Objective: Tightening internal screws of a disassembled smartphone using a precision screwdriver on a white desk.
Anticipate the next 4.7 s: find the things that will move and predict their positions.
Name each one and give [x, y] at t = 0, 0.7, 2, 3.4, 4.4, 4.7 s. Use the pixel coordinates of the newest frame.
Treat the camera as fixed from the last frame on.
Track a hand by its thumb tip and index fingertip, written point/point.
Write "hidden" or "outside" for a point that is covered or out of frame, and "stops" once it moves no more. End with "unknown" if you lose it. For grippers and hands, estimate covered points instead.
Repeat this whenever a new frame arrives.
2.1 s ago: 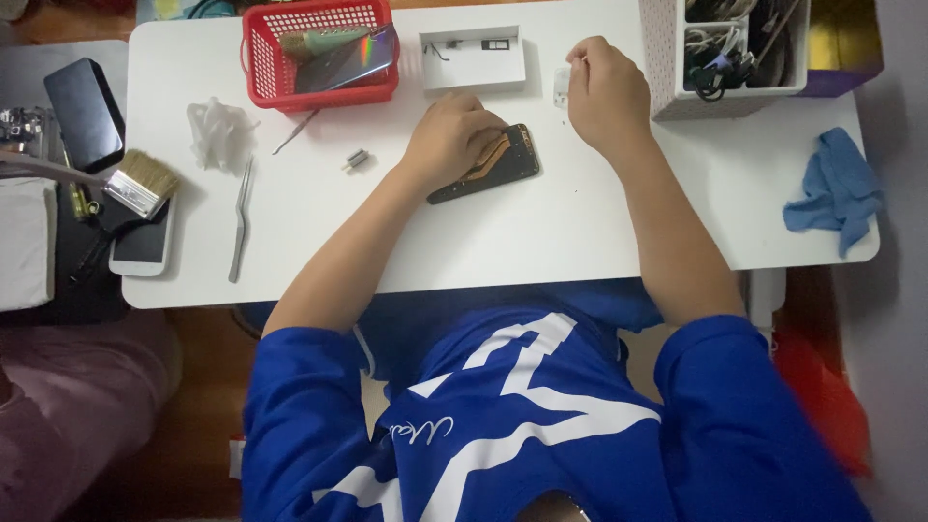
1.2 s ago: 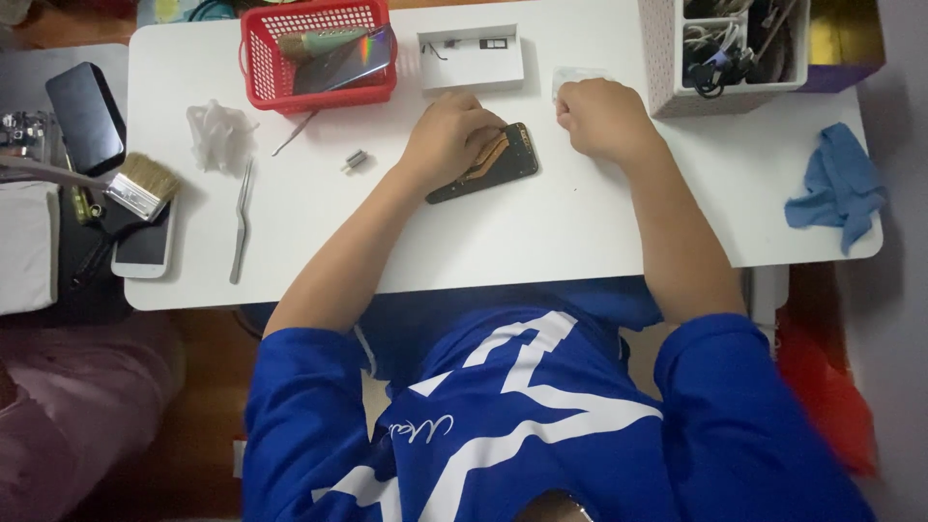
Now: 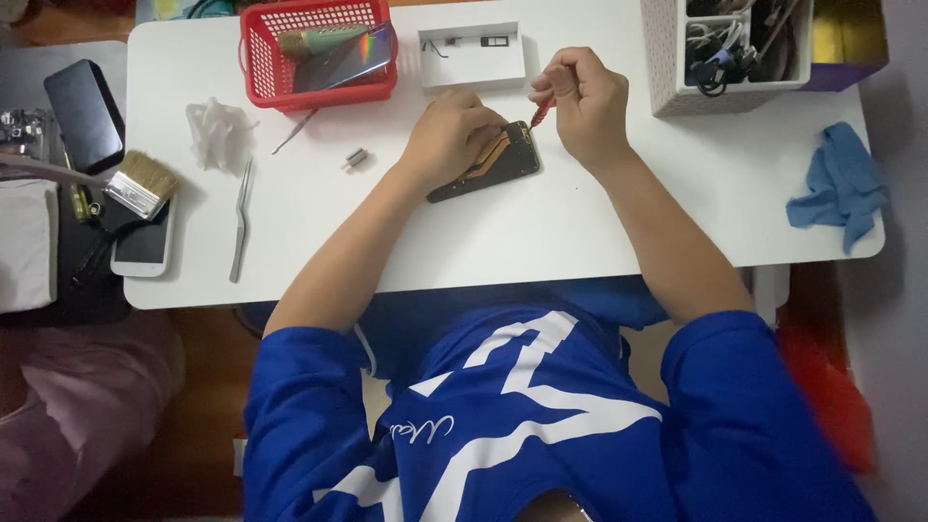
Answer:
red precision screwdriver: [547, 103] [545, 108] [529, 90] [539, 100] [533, 107] [527, 98]
right hand: [555, 66]/[549, 74] [546, 75]/[537, 72] [523, 91]/[517, 60] [545, 78]/[528, 54] [522, 98]/[517, 76] [543, 88]/[516, 77]

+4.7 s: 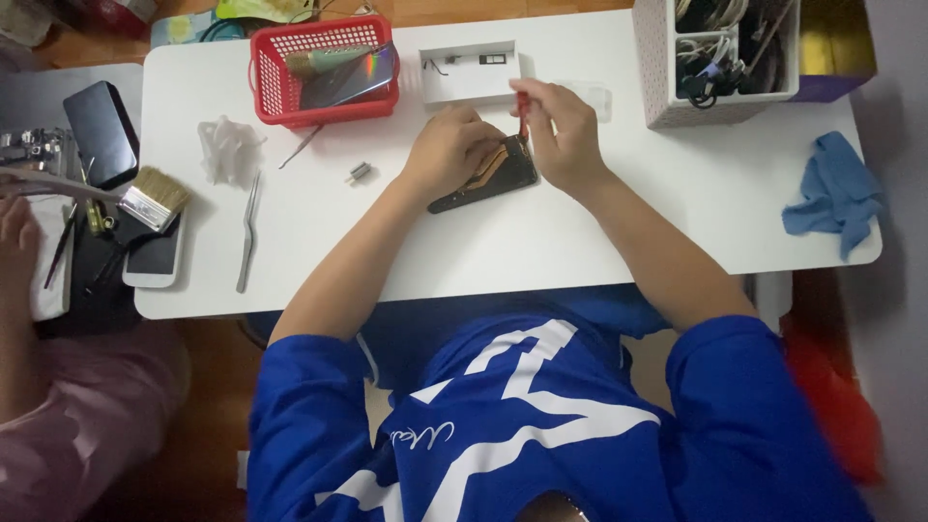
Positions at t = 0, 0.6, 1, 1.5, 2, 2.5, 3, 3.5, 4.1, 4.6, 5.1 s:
red precision screwdriver: [522, 112] [527, 211] [544, 212] [539, 113] [550, 127] [546, 110] [542, 113] [540, 114] [530, 117] [532, 113] [532, 110]
right hand: [537, 102]/[511, 93] [504, 135]/[509, 141] [528, 211]/[547, 203] [534, 116]/[521, 117] [551, 133]/[545, 136] [550, 84]/[542, 66] [545, 91]/[533, 79] [543, 89]/[532, 81] [538, 101]/[515, 78] [540, 96]/[534, 58] [525, 101]/[520, 65]

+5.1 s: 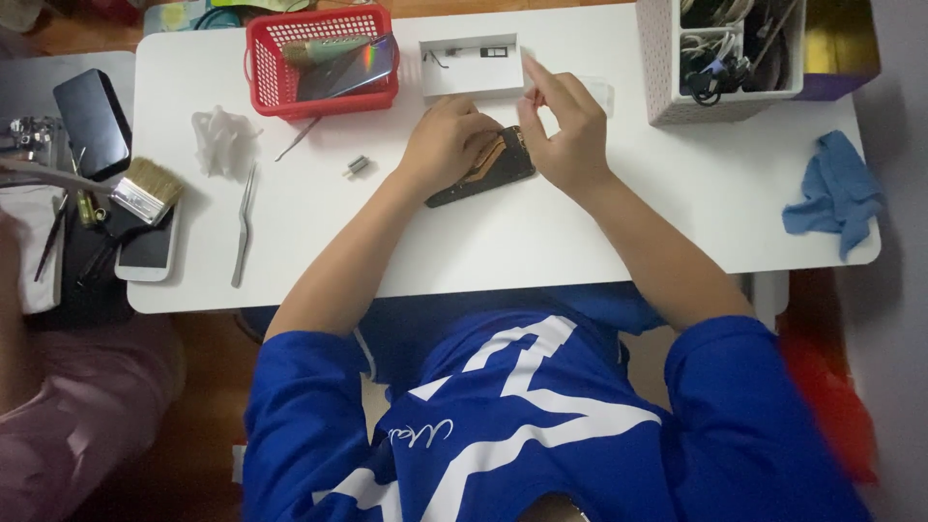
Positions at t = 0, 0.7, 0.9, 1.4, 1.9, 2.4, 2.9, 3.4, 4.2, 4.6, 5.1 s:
right hand: [527, 95]/[524, 58] [544, 89]/[531, 56] [520, 103]/[513, 83] [527, 105]/[512, 87] [530, 94]/[528, 62] [543, 95]/[526, 66] [527, 97]/[518, 66] [520, 101]/[515, 75] [526, 98]/[520, 63] stops

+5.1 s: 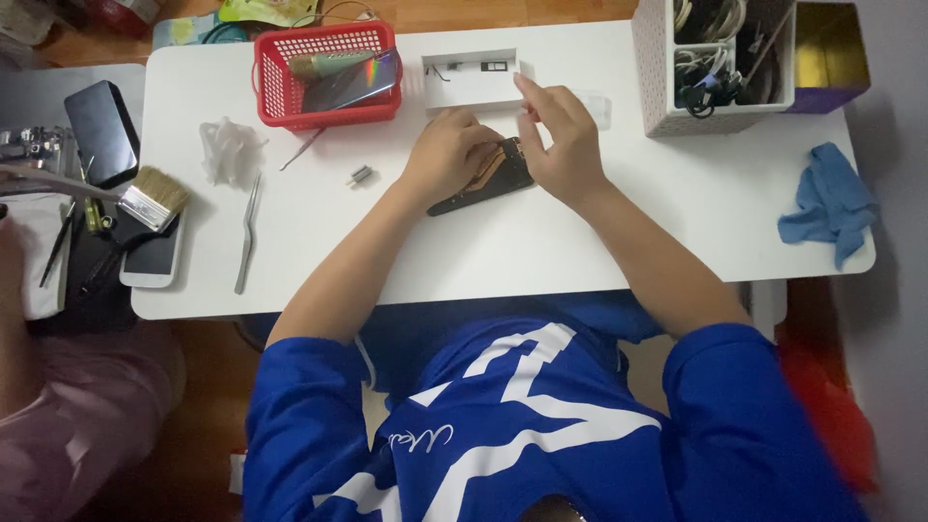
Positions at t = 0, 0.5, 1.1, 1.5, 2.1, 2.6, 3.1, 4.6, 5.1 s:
red precision screwdriver: [529, 112] [528, 112] [538, 115] [547, 107] [595, 78] [607, 69] [542, 112] [518, 125] [519, 126]
right hand: [524, 112]/[516, 79] [521, 113]/[512, 84] [544, 101]/[533, 67] [557, 89]/[552, 53] [615, 55]/[616, 26] [629, 55]/[633, 19] [545, 95]/[547, 61] [515, 120]/[502, 100] [522, 121]/[507, 93]

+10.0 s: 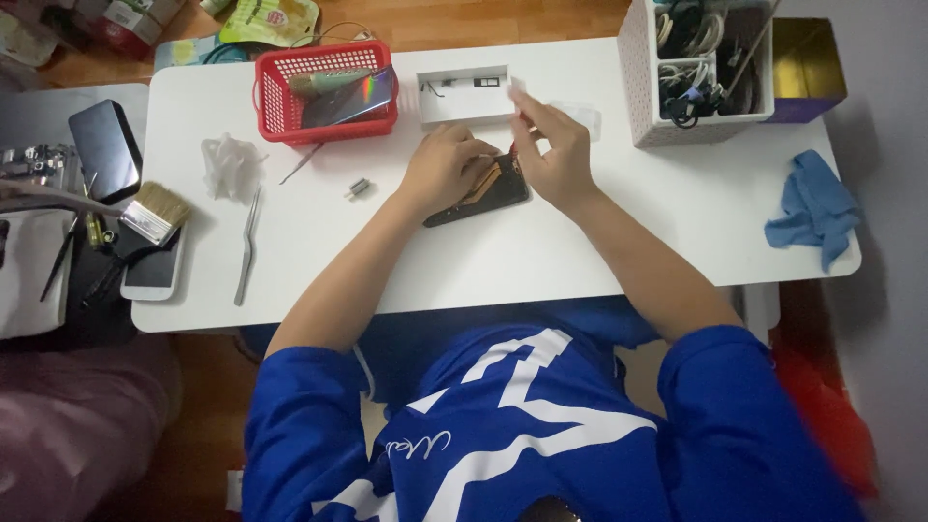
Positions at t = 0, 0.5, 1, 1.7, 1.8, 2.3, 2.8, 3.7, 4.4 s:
red precision screwdriver: [519, 135] [524, 132] [525, 133] [569, 96] [534, 138] hidden hidden [549, 131] [531, 145]
right hand: [517, 119]/[509, 92] [523, 118]/[524, 83] [528, 109]/[533, 78] [553, 87]/[545, 86] [511, 150]/[509, 144] [505, 162]/[517, 170] [510, 149]/[520, 159] [555, 89]/[546, 75] [531, 112]/[520, 108]

